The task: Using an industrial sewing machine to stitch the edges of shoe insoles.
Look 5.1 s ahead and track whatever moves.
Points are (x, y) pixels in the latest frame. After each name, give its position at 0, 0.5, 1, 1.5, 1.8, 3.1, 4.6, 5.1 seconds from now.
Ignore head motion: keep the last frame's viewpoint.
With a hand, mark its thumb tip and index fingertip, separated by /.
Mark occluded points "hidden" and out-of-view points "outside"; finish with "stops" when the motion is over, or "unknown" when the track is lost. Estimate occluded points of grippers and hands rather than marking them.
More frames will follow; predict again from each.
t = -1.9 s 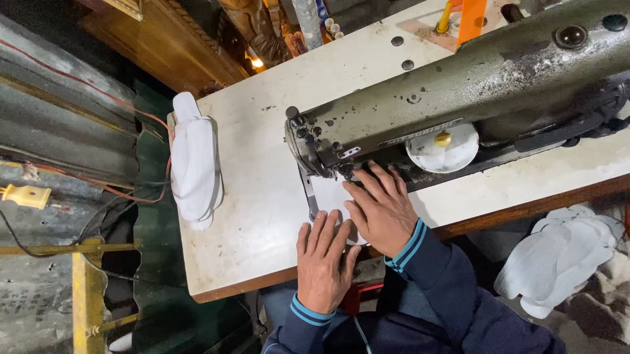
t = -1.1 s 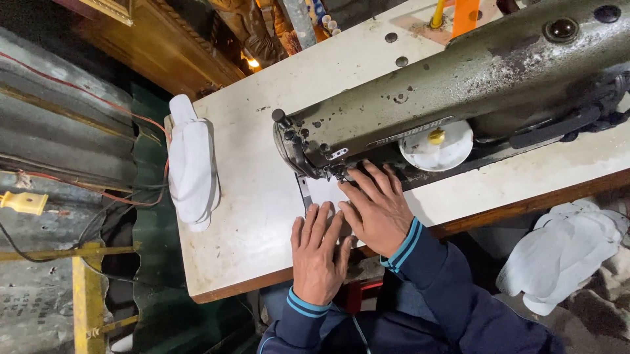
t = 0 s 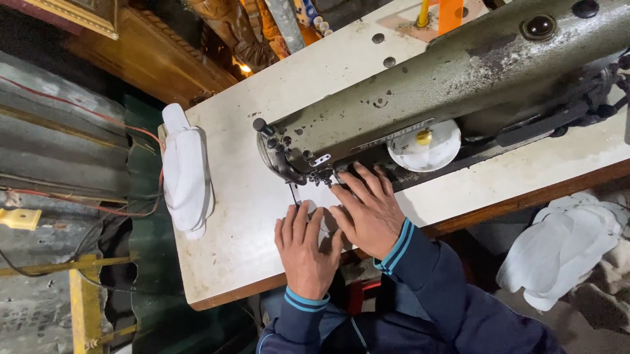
white fabric insole: (313, 190) (312, 185) (310, 181) (308, 174) (308, 174) (299, 156) (280, 166) (286, 203)
left hand: (337, 231)/(321, 210) (333, 228)/(315, 207) (326, 223)/(309, 202) (326, 221)/(304, 199) (325, 218)/(304, 198) (284, 181)/(286, 160) (290, 188)/(278, 173) (297, 228)/(284, 213)

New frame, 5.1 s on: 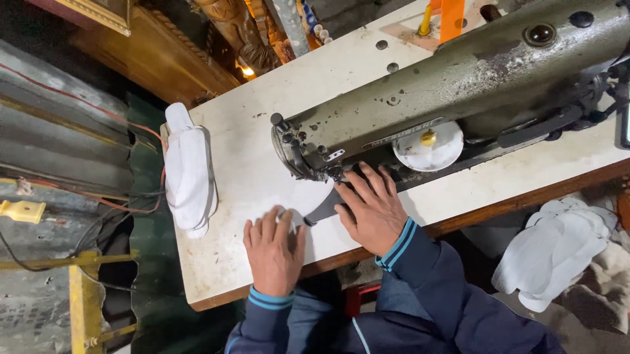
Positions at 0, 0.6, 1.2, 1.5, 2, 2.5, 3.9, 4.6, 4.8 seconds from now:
white fabric insole: (292, 201) (319, 213) (324, 217) (325, 216) (325, 214) (323, 209) (321, 202) (321, 195) (321, 195)
left hand: (303, 226)/(290, 211) (348, 263)/(329, 234) (357, 273)/(337, 241) (352, 278)/(337, 244) (339, 273)/(332, 245) (333, 269)/(325, 244) (336, 255)/(327, 234) (338, 248)/(324, 218) (337, 243)/(322, 216)
right hand: (338, 208)/(337, 184) (341, 206)/(338, 186) (341, 204)/(340, 186) (341, 203)/(340, 185) (341, 205)/(341, 186) (341, 206)/(340, 185) (341, 205)/(341, 186) (366, 248)/(361, 224) (386, 275)/(384, 249)

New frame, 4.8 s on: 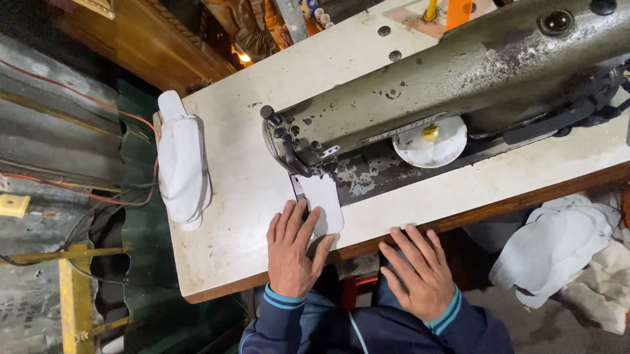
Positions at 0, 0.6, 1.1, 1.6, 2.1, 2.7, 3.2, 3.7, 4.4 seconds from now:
white fabric insole: (318, 188) (309, 185) (309, 177) (304, 171) (296, 161) (295, 155) (295, 151) (300, 144) (299, 143)
left hand: (333, 238)/(318, 210) (276, 183)/(258, 156) (294, 163)/(286, 146) (295, 162)/(287, 146) (290, 164)/(286, 144) (293, 161)/(288, 146) (295, 163)/(289, 146) (296, 166)/(297, 147) (295, 172)/(292, 151)
right hand: (383, 271)/(382, 244) (324, 244)/(323, 218) (320, 235)/(317, 207) (317, 218)/(319, 197) (314, 219)/(315, 199) (314, 218)/(317, 199) (313, 218)/(313, 196) (320, 217)/(320, 198) (324, 223)/(326, 197)

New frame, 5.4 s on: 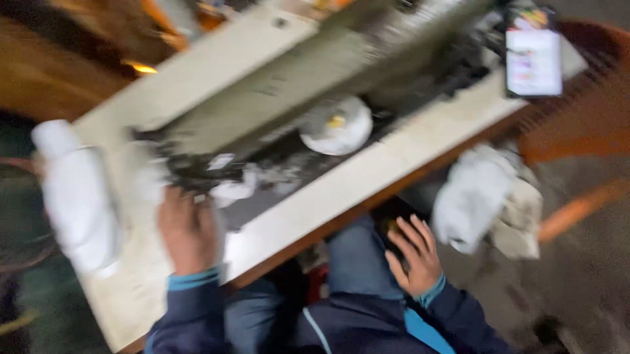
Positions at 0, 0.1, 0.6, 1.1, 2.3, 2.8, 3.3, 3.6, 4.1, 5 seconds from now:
white fabric insole: (195, 184) (166, 212) (207, 245) (246, 210) (267, 206) (270, 198) (266, 197) (269, 198) (267, 195) (262, 188)
white fabric insole: hidden hidden hidden (502, 201) (446, 228) (294, 275) (308, 252) (325, 236) (350, 261) (345, 272)
left hand: (203, 202)/(198, 195) (178, 224)/(172, 222) (222, 255)/(219, 252) (272, 246)/(259, 233) (278, 235)/(267, 218) (281, 244)/(267, 211) (282, 241)/(268, 212) (301, 250)/(271, 215) (297, 249)/(273, 215) (287, 239)/(268, 207)
right hand: (389, 254)/(390, 234) (400, 241)/(400, 221) (464, 239)/(462, 201) (461, 235)/(465, 215) (492, 312)/(479, 260) (313, 307)/(304, 293) (308, 240)/(292, 227) (318, 227)/(303, 210) (339, 253)/(332, 229) (334, 274)/(326, 240)

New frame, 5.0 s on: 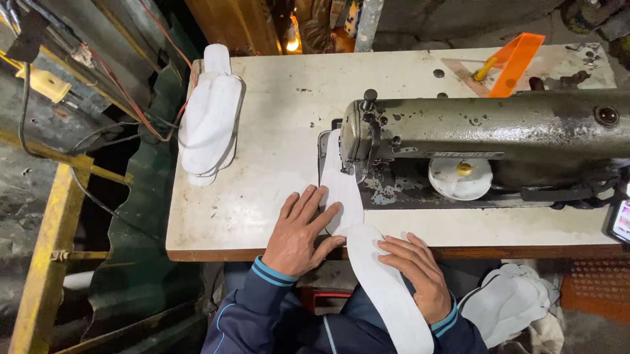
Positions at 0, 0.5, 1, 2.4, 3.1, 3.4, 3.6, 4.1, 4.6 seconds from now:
white fabric insole: (341, 185) (341, 177) (339, 173) (338, 160) (337, 153) (337, 152) (336, 149) (335, 145) (336, 140)
white fabric insole: (389, 293) (385, 295) (365, 291) (355, 281) (353, 271) (351, 269) (350, 266) (351, 267) (343, 256)
left hand: (343, 240)/(338, 204) (342, 234)/(338, 196) (338, 224)/(332, 201) (337, 211)/(336, 191) (337, 202)/(335, 181) (336, 202)/(334, 183) (335, 201)/(334, 182) (340, 203)/(335, 175) (338, 196)/(335, 166)
right hand: (378, 290)/(380, 257) (376, 294)/(374, 261) (378, 275)/(359, 257) (372, 268)/(351, 246) (376, 254)/(349, 236) (371, 251)/(349, 232) (371, 250)/(348, 232) (373, 250)/(355, 233) (359, 259)/(350, 229)

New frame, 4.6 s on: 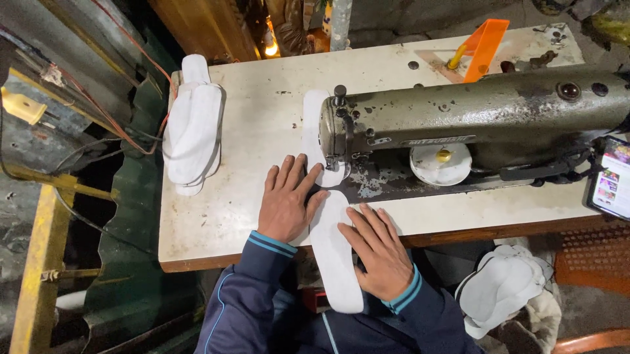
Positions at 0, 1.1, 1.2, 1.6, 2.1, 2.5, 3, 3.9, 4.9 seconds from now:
white fabric insole: (318, 139) (326, 130) (332, 129) (342, 125) (335, 126) (319, 124) (281, 130) (194, 109) (210, 114)
white fabric insole: (335, 252) (337, 238) (338, 238) (339, 233) (341, 229) (341, 223) (341, 217) (337, 213) (335, 203)
left hand: (325, 193)/(319, 165) (328, 188)/(323, 163) (330, 187)/(324, 164) (330, 183)/(319, 165) (323, 174)/(313, 165) (316, 163)/(307, 153) (284, 153)/(258, 148) (182, 143)/(169, 129) (330, 212)/(324, 184)
right hand: (351, 253)/(339, 225) (354, 247)/(343, 218) (354, 247)/(345, 217) (355, 243)/(347, 211) (358, 245)/(349, 208) (361, 248)/(348, 210) (365, 260)/(347, 215) (343, 275)/(343, 215) (343, 267)/(339, 219)

